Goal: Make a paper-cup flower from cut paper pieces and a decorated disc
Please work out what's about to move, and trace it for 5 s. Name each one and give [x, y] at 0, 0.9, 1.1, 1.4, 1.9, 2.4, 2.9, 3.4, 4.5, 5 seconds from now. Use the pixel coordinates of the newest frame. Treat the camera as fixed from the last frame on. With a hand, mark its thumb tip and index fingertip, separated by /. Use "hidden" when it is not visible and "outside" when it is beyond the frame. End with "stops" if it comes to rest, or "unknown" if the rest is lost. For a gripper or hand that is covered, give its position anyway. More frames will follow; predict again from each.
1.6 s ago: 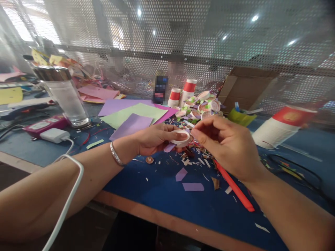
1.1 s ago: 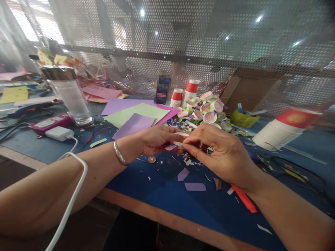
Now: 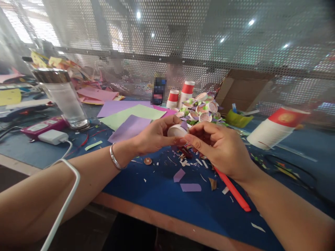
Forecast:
white paper-cup disc with purple tab: [177, 133] [181, 140] [181, 142] [182, 141] [183, 134] [186, 134] [190, 130] [191, 129] [181, 153] [181, 153]
small purple paper sheet: [130, 129] [130, 129] [130, 129] [130, 129] [130, 129] [130, 129] [130, 129] [130, 129] [151, 106] [167, 118]
left hand: [187, 143]/[181, 130] [193, 149]/[188, 139] [192, 149]/[188, 140] [191, 146]/[189, 135] [188, 144]/[183, 126] [186, 129]/[182, 120] [171, 116]/[169, 127] [177, 136]/[173, 141] [149, 95]/[140, 102] [173, 106]/[167, 113]
right hand: [184, 137]/[186, 139] [195, 128]/[197, 134] [195, 127]/[198, 133] [193, 129]/[195, 135] [195, 126]/[197, 134] [189, 130]/[190, 131] [194, 124]/[193, 129] [195, 123]/[194, 128] [194, 133]/[198, 138] [189, 129]/[194, 114]

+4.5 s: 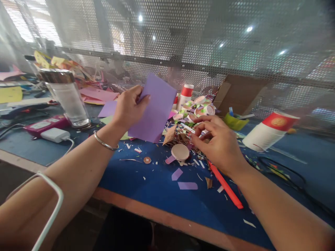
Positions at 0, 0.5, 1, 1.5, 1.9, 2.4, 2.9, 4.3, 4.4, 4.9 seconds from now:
white paper-cup disc with purple tab: [180, 152] [180, 152] [180, 152] [180, 152] [182, 154] [189, 141] [185, 133] [182, 125] [182, 125] [186, 127]
small purple paper sheet: [153, 108] [171, 118] [173, 120] [144, 113] [141, 125] stops
left hand: [151, 97]/[142, 104] [173, 108]/[167, 115] [174, 109]/[164, 118] [138, 102]/[140, 106] [152, 113]/[154, 106] [181, 162]/[188, 126] [187, 136]/[178, 117] [192, 137]/[180, 116] [191, 137]/[180, 117] [189, 140]/[187, 112]
right hand: [192, 135]/[196, 139] [188, 130]/[192, 116] [196, 124]/[197, 119] [180, 145]/[182, 144] [185, 147]/[181, 145] [187, 138]/[188, 136] [190, 130]/[190, 132] [190, 131]/[188, 132] [190, 131]/[187, 132] [194, 127]/[193, 123]

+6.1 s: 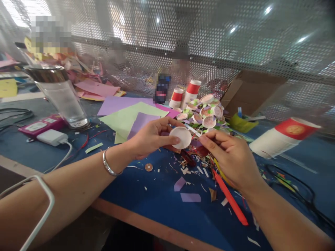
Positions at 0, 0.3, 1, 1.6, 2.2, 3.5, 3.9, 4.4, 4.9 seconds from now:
white paper-cup disc with purple tab: [180, 138] [174, 155] [174, 167] [174, 167] [176, 166] [173, 163] [174, 164] stops
orange-red marker: [230, 199] [230, 199] [230, 199] [219, 198] hidden [205, 166] [204, 167] [200, 167] [202, 171]
left hand: [184, 140]/[182, 128] [181, 149]/[177, 146] [174, 154]/[178, 153] [170, 181]/[182, 155] [179, 183]/[179, 159] [176, 156]/[175, 151] [171, 175]/[177, 154] [174, 178]/[177, 160] [174, 178]/[175, 160]
right hand: [199, 137]/[198, 144] [204, 136]/[203, 138] [233, 186]/[220, 187] [230, 193]/[217, 191] unknown

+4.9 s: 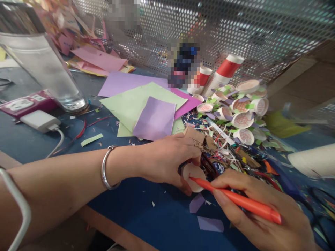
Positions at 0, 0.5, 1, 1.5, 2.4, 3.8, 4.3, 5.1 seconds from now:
orange-red marker: [237, 199] [241, 203] [247, 201] [247, 197] [237, 193] [237, 196] [242, 203] [238, 194]
right hand: [219, 191]/[213, 187] [223, 193]/[217, 191] [226, 189]/[223, 192] [226, 184]/[223, 186] [218, 183]/[213, 182] [217, 185]/[213, 185] [221, 188]/[218, 193] [219, 183]/[214, 183]

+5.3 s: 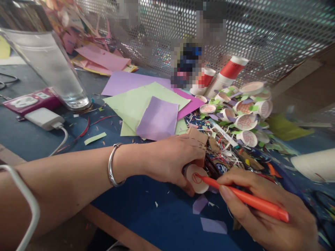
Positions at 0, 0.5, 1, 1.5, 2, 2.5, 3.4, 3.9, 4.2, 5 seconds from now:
orange-red marker: [244, 197] [252, 204] [245, 196] [250, 201] [250, 204] [242, 202] [244, 206] [248, 200] [250, 199] [249, 202]
right hand: [224, 186]/[219, 185] [230, 189]/[225, 193] [226, 184]/[221, 184] [228, 188]/[223, 189] [230, 189]/[224, 191] [223, 189]/[218, 188] [226, 194]/[220, 194] [227, 187]/[222, 188] [228, 185]/[224, 189] [228, 187]/[223, 191]

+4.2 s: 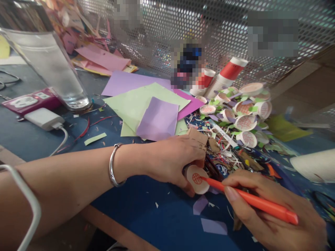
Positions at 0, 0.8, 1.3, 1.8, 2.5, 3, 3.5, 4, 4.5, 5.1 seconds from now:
orange-red marker: [250, 199] [250, 202] [251, 199] [250, 198] [237, 194] [244, 198] [236, 197] [237, 196] [242, 202] [240, 201]
right hand: [229, 185]/[225, 189] [228, 188]/[224, 191] [230, 184]/[226, 188] [229, 183]/[227, 186] [221, 182]/[217, 182] [223, 185]/[219, 184] [218, 187]/[212, 184] [220, 186]/[214, 184] [224, 192]/[218, 191] [222, 191]/[217, 191]

